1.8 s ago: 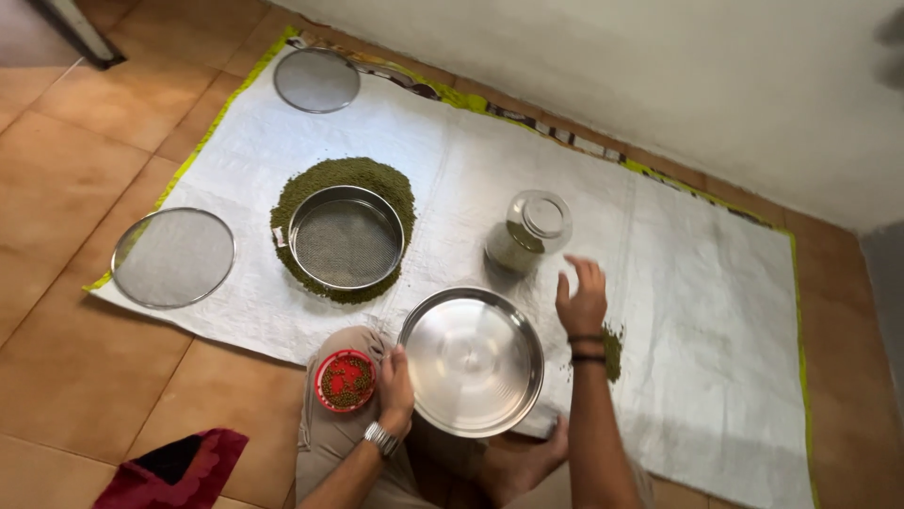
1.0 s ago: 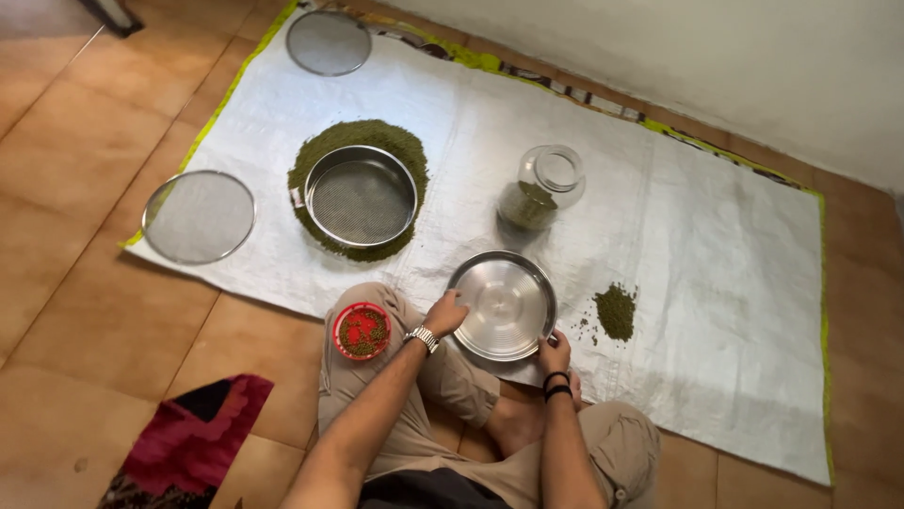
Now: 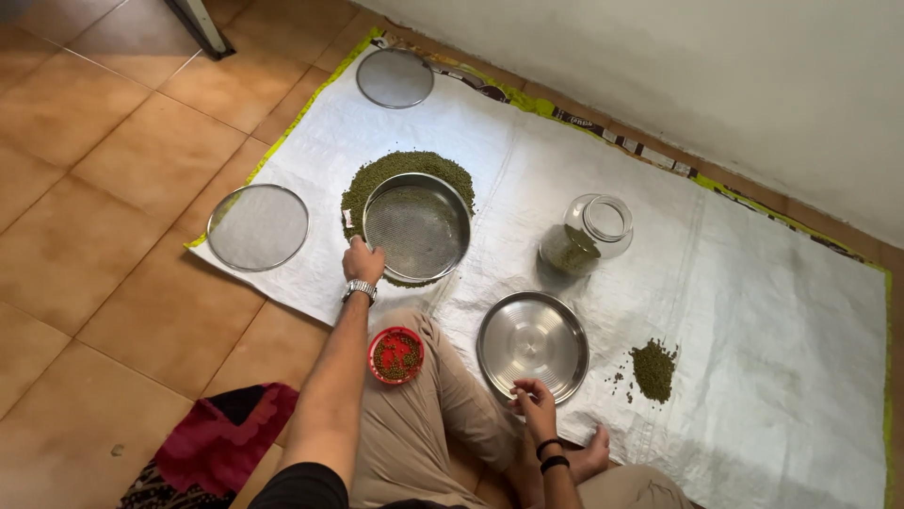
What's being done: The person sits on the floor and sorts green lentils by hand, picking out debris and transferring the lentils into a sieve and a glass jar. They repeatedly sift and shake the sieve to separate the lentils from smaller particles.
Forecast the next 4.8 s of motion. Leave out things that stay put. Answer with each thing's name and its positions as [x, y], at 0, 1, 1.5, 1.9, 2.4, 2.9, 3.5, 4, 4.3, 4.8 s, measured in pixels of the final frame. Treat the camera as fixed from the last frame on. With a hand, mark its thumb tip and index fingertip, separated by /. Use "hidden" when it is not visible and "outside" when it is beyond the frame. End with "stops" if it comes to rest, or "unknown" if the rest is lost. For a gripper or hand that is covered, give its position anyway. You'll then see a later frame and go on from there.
deep steel sieve: [417, 226] [530, 366] [538, 354] stops
left hand: [378, 247]/[363, 243] [488, 361]/[480, 349] [441, 287]/[443, 278] [380, 249]/[369, 219] [387, 211]/[371, 193] [387, 204]/[384, 197] [386, 201]/[388, 195] [382, 198]/[394, 193] [374, 190]/[390, 183] [382, 192]/[398, 184]
right hand: [516, 383]/[513, 377] [564, 409]/[573, 400] [530, 362]/[534, 348] [426, 277]/[452, 243] [435, 191]/[448, 173] [412, 201]/[410, 189] [410, 207]/[409, 195] [409, 198]/[404, 193] [432, 186]/[413, 185] [438, 193]/[419, 189]

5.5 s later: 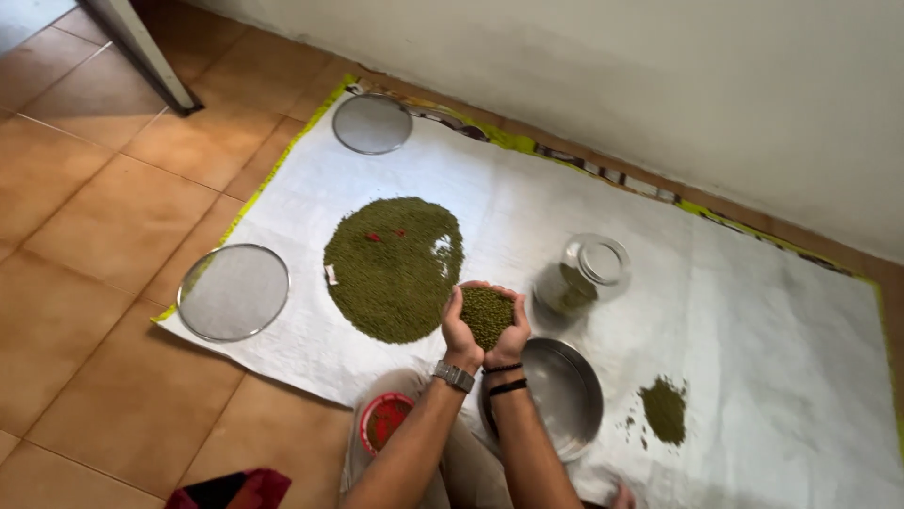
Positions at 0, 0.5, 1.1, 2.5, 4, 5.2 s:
handful of green lentils: [486, 315] [570, 427] [558, 440] [547, 428] [547, 428] [541, 421]
left hand: [453, 287]/[478, 286] [552, 399]/[572, 403] [541, 411]/[556, 420] [439, 298]/[431, 286] [573, 359]/[572, 382] [514, 401]/[529, 386]
right hand: [526, 295]/[504, 292] [616, 424]/[595, 414] [601, 431]/[583, 435] [599, 451]/[596, 441] [612, 465]/[606, 457] [583, 444]/[609, 437]

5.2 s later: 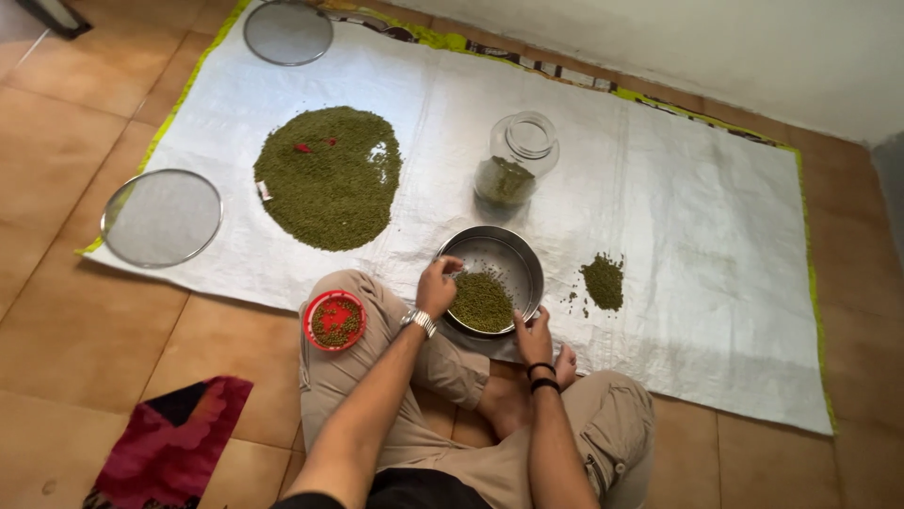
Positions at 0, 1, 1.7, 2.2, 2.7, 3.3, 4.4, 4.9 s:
deep steel sieve: [490, 280] [494, 283] [492, 284] [484, 285] [511, 287] [496, 288] [505, 286] [484, 279]
left hand: [447, 279]/[460, 264] [445, 294]/[435, 264] [442, 267]/[437, 252] [422, 258]/[430, 252] [450, 276]/[451, 257] [436, 270]/[445, 259] [425, 271]/[442, 268] [414, 259]/[433, 254]
right hand: [515, 311]/[540, 304] [524, 318]/[545, 295] [538, 308]/[547, 291] [536, 303]/[540, 294] [557, 304]/[560, 300] [536, 311]/[546, 304] [544, 299]/[554, 287] [525, 306]/[539, 290]

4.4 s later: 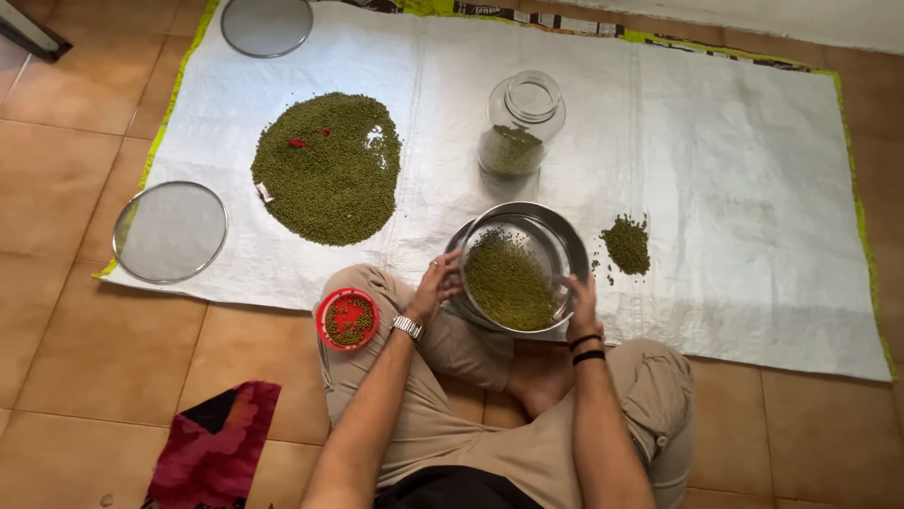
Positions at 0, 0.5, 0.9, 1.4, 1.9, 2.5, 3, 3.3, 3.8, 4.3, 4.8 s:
deep steel sieve: [524, 267] [502, 262] [501, 263] [511, 266] [544, 272] [500, 265] [538, 265] [507, 262] [526, 266] [519, 262] [514, 272]
handful of green lentils: [508, 283] [501, 276] [503, 275] [497, 276] [523, 283] [496, 276] [524, 274] [503, 271] [514, 271] stops
left hand: [440, 259]/[458, 254] [428, 249]/[447, 241] [426, 250]/[445, 241] [435, 257]/[450, 245] [456, 267]/[468, 254] [439, 246]/[445, 239] [444, 256]/[465, 249] [432, 253]/[447, 242] [457, 265]/[455, 251] [449, 254]/[462, 248] [450, 258]/[450, 262]
right hand: [567, 277]/[576, 263] [547, 286]/[561, 267] [547, 287]/[563, 266] [562, 290]/[575, 272] [586, 279]/[590, 270] [553, 293]/[566, 281] [579, 284]/[584, 270] [557, 288]/[559, 282] [573, 285]/[574, 268] [576, 286]/[570, 283] [568, 287]/[565, 276]

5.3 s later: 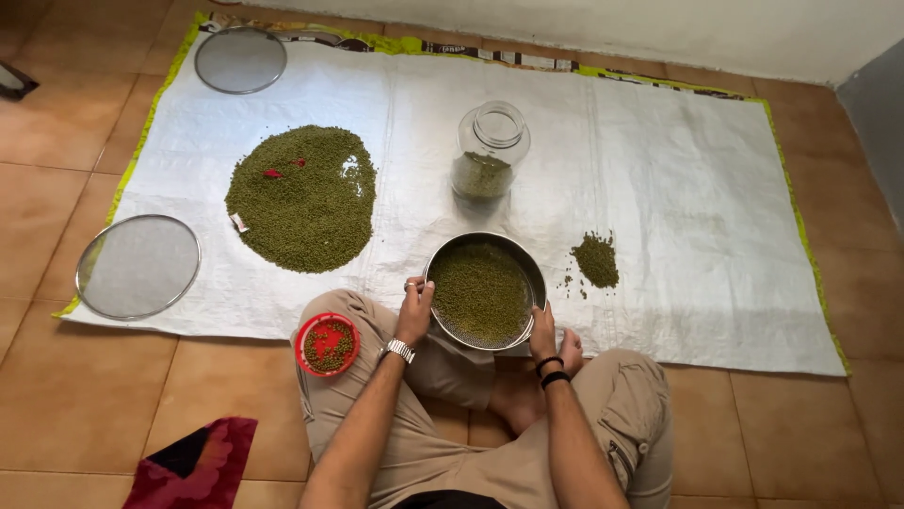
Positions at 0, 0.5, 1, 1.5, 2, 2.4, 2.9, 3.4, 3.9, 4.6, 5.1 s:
deep steel sieve: [486, 290] [488, 290] [497, 281] [489, 288] [487, 286] [488, 281] [503, 285] [515, 296] [492, 289] [510, 293] [506, 292]
handful of green lentils: [480, 290] [481, 289] [491, 275] [484, 284] [481, 269] [477, 269] [491, 286] [498, 299] [485, 295] [493, 295] [499, 299]
left hand: [428, 283]/[425, 279] [434, 283]/[429, 271] [442, 289]/[430, 262] [435, 288]/[424, 263] [431, 286]/[423, 262] [427, 289]/[418, 260] [450, 301]/[437, 270] [446, 300]/[448, 283] [424, 291]/[430, 280] [428, 298]/[439, 290] [424, 292]/[440, 287]
right hand: [537, 303]/[537, 291] [535, 307]/[541, 290] [548, 307]/[558, 284] [536, 318]/[547, 294] [532, 309]/[544, 287] [535, 311]/[548, 287] [550, 303]/[550, 291] [556, 306]/[555, 302] [537, 312]/[548, 297] [549, 307]/[559, 289] [548, 312]/[553, 289]

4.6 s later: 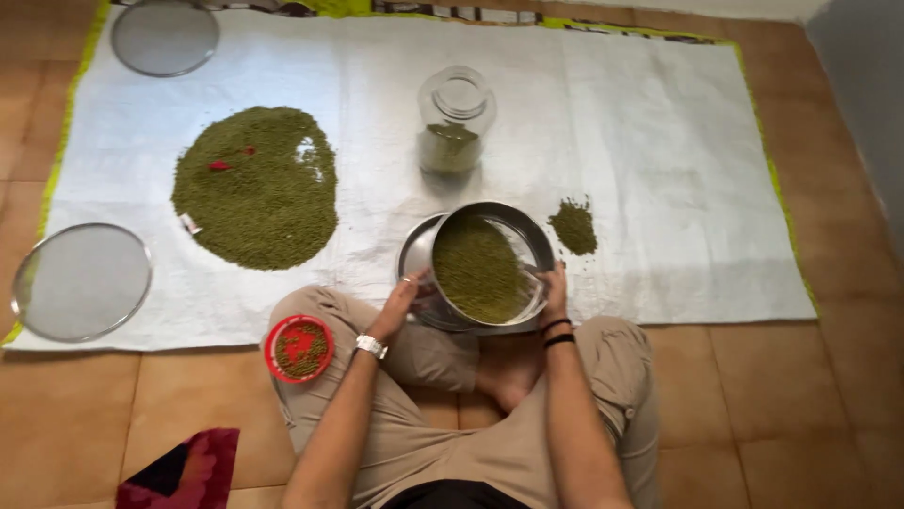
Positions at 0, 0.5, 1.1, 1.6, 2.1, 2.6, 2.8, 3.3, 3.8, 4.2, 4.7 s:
deep steel sieve: [493, 264] [489, 264] [471, 265] [473, 262] [462, 255] [463, 258] [466, 261] [462, 260] [449, 252] [455, 255] [460, 255]
handful of green lentils: [476, 267] [482, 272] [469, 273] [462, 269] [455, 260] [463, 267] [466, 272] [457, 270] [448, 264] stops
left hand: [409, 277]/[420, 267] [403, 273]/[421, 265] [412, 273]/[404, 256] [435, 290]/[400, 256] [434, 300]/[392, 268] [433, 302]/[392, 264] [428, 305]/[394, 267] [422, 299]/[383, 260] [421, 300]/[380, 266] [418, 298]/[381, 263] [422, 296]/[384, 259]
right hand: [534, 275]/[543, 255] [533, 280]/[537, 256] [517, 289]/[526, 262] [518, 286]/[523, 255] [520, 265]/[527, 250] [547, 251]/[543, 233] [550, 250]/[546, 232] [549, 250]/[543, 230] [552, 253]/[545, 236] [545, 253]/[543, 238] [541, 254]/[541, 238]

